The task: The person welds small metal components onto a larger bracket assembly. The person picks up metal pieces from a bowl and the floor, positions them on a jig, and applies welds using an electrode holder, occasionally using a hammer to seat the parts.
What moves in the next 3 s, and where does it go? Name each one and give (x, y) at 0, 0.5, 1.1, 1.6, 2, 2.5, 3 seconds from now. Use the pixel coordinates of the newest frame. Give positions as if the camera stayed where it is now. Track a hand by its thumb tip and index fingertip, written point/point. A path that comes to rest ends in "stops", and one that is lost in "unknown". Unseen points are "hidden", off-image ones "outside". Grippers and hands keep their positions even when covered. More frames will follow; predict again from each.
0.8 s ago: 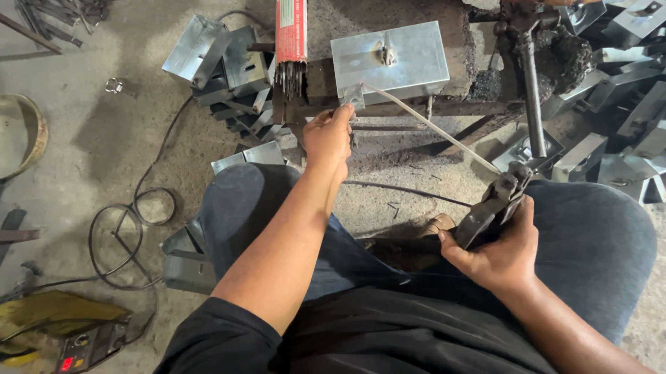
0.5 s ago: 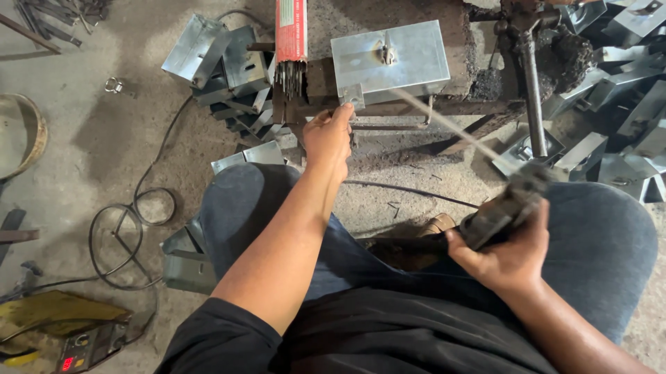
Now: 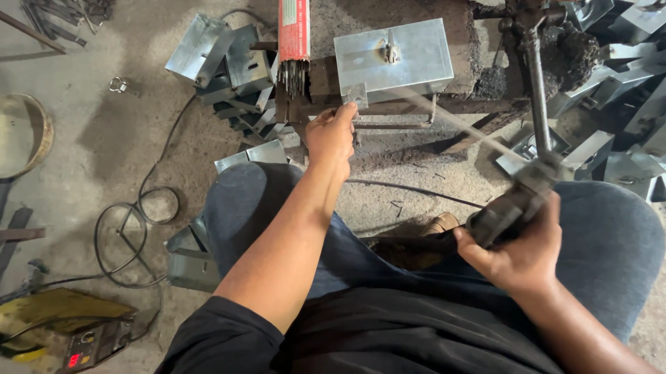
black electrode holder with welding rod: (517, 205) (515, 203) (512, 201) (516, 199) (531, 189) (534, 189) (583, 184)
left hand: (352, 105)/(349, 118) (350, 97)/(347, 103) (353, 105)/(356, 112) stops
right hand: (458, 237)/(513, 197) (457, 232)/(507, 198) (455, 236)/(481, 219) (457, 233)/(485, 222) (478, 224)/(513, 190) (482, 221)/(515, 188) (521, 200)/(578, 168)

